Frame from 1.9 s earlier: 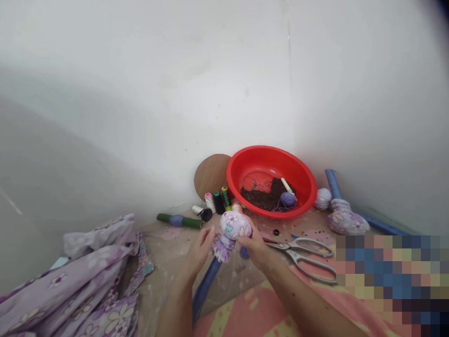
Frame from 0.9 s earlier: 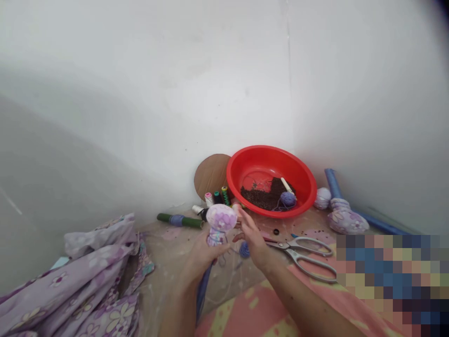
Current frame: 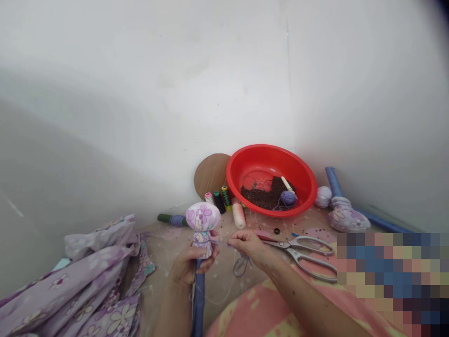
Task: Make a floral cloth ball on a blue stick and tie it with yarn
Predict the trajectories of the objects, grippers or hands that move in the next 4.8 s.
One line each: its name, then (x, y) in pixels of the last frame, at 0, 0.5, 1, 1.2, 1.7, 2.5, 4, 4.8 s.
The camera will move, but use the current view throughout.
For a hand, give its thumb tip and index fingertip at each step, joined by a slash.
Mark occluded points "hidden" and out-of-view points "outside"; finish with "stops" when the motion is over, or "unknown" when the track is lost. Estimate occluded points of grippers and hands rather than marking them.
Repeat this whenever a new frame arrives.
floral cloth ball on blue stick: (201, 243) (205, 247) (201, 246) (199, 244) (204, 242) (223, 246) (215, 242) (213, 240)
small blue-purple yarn ball with loose strand: (240, 263) (245, 251) (247, 249) (247, 250) (228, 257) hidden hidden (250, 243)
left hand: (204, 252)/(215, 236) (205, 259)/(221, 241) (204, 255)/(214, 246) (204, 250)/(211, 247) (210, 251)/(216, 245) (233, 263)/(235, 252) (224, 255)/(227, 243) (224, 251)/(221, 240)
right hand: (229, 241)/(233, 249) (235, 231)/(236, 237) (240, 232)/(240, 237) (241, 235)/(237, 235) (229, 248)/(223, 247) (228, 246)/(226, 241) (227, 252)/(224, 246) (224, 257)/(225, 262)

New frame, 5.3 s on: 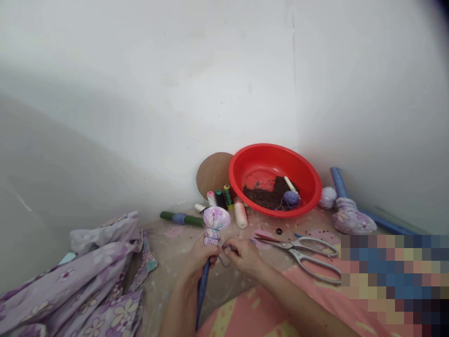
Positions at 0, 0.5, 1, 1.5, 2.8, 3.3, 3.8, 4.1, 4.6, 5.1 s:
floral cloth ball on blue stick: (212, 239) (219, 243) (222, 247) (222, 248) (245, 270) (238, 251) (226, 241) (219, 237) (213, 237) (215, 235)
small blue-purple yarn ball with loose strand: (225, 258) (251, 242) hidden hidden (257, 255) (256, 258) (256, 262) (252, 262) (245, 261) (244, 262)
left hand: (220, 249)/(218, 241) (225, 250)/(223, 241) (218, 254)/(217, 247) (214, 250)/(215, 249) (245, 274)/(243, 273) (243, 265)/(240, 244) (235, 257)/(235, 239) (227, 251)/(227, 238) (222, 247)/(224, 238) (222, 246)/(223, 237)
right hand: (227, 252)/(224, 252) (231, 260)/(230, 261) (231, 260)/(230, 265) (230, 255)/(231, 260) (244, 252)/(245, 253) unknown

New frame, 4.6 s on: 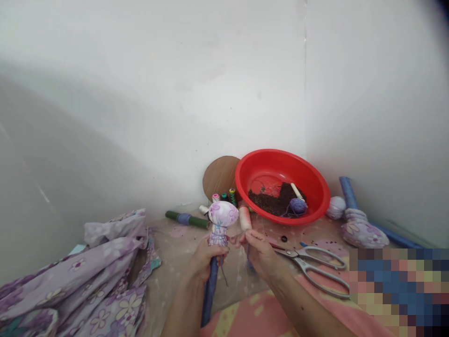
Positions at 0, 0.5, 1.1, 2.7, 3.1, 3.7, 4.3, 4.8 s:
floral cloth ball on blue stick: (218, 239) (220, 237) (219, 238) (222, 242) (227, 248) (236, 259) (245, 274) (249, 277)
left hand: (227, 250)/(229, 241) (227, 248)/(228, 240) (226, 248)/(226, 241) (226, 251)/(221, 245) unknown
right hand: (247, 235)/(242, 243) (244, 234)/(243, 246) (243, 234)/(244, 246) (229, 248)/(228, 260) (231, 252)/(223, 256) (241, 245)/(243, 253) (241, 244)/(245, 253) (248, 249)/(250, 257)

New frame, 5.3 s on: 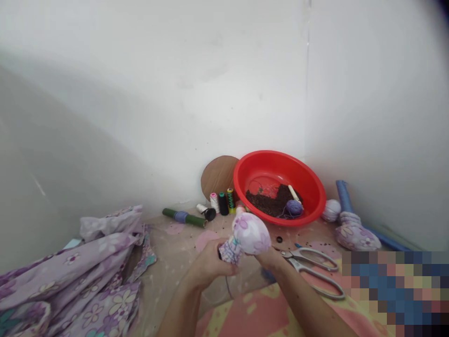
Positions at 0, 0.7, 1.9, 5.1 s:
floral cloth ball on blue stick: (232, 250) (220, 238) (220, 238) (237, 245)
left hand: (237, 272)/(238, 258) (227, 248)/(227, 241) (223, 250)/(224, 243) (242, 263)/(246, 253)
right hand: (238, 240)/(235, 239) (231, 246)/(233, 258) (227, 247)/(237, 259) unknown

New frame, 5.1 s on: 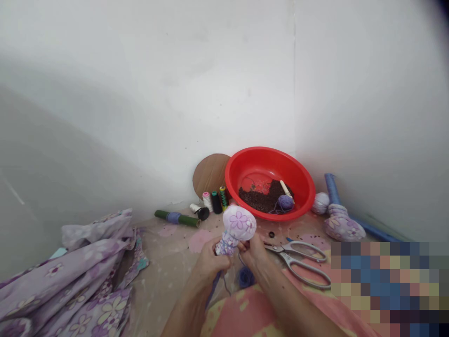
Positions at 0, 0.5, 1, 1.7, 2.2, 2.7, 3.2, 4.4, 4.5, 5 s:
floral cloth ball on blue stick: (227, 244) (220, 243) (208, 238) (210, 240) (211, 241) (213, 250) (225, 265) (212, 239) (207, 237) (216, 242)
small blue-purple yarn ball with loose strand: hidden (244, 278) (241, 281) hidden hidden (239, 282) hidden (250, 289) (250, 289) (240, 283)
left hand: (232, 263)/(236, 252) (226, 256)/(225, 249) (217, 248)/(213, 245) unknown

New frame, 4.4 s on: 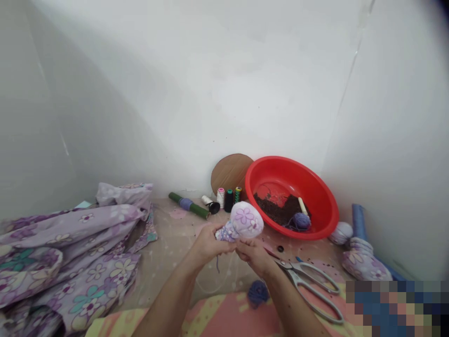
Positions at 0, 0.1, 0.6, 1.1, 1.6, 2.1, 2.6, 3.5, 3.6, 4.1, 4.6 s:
floral cloth ball on blue stick: (228, 233) (223, 230) (231, 237) (260, 271) (270, 282) (267, 277) (232, 240) (221, 233) (219, 233) (223, 238) (230, 251)
small blue-purple yarn ball with loose strand: (257, 293) (257, 293) (248, 283) hidden hidden hidden (249, 284) hidden hidden (248, 285) (259, 285)
left hand: (232, 247)/(235, 238) (227, 242)/(229, 237) (236, 250)/(239, 238) (264, 289)/(267, 281) (274, 295)/(280, 297) (275, 293)/(279, 290) (235, 256)/(239, 246) (219, 245)/(222, 235) (219, 244)/(218, 234) (216, 239)/(219, 238) (224, 247)/(230, 248)
right hand: (237, 243)/(234, 252) (237, 244)/(234, 254) (257, 224)/(249, 219) (255, 226)/(251, 239) (252, 226)/(252, 234) unknown

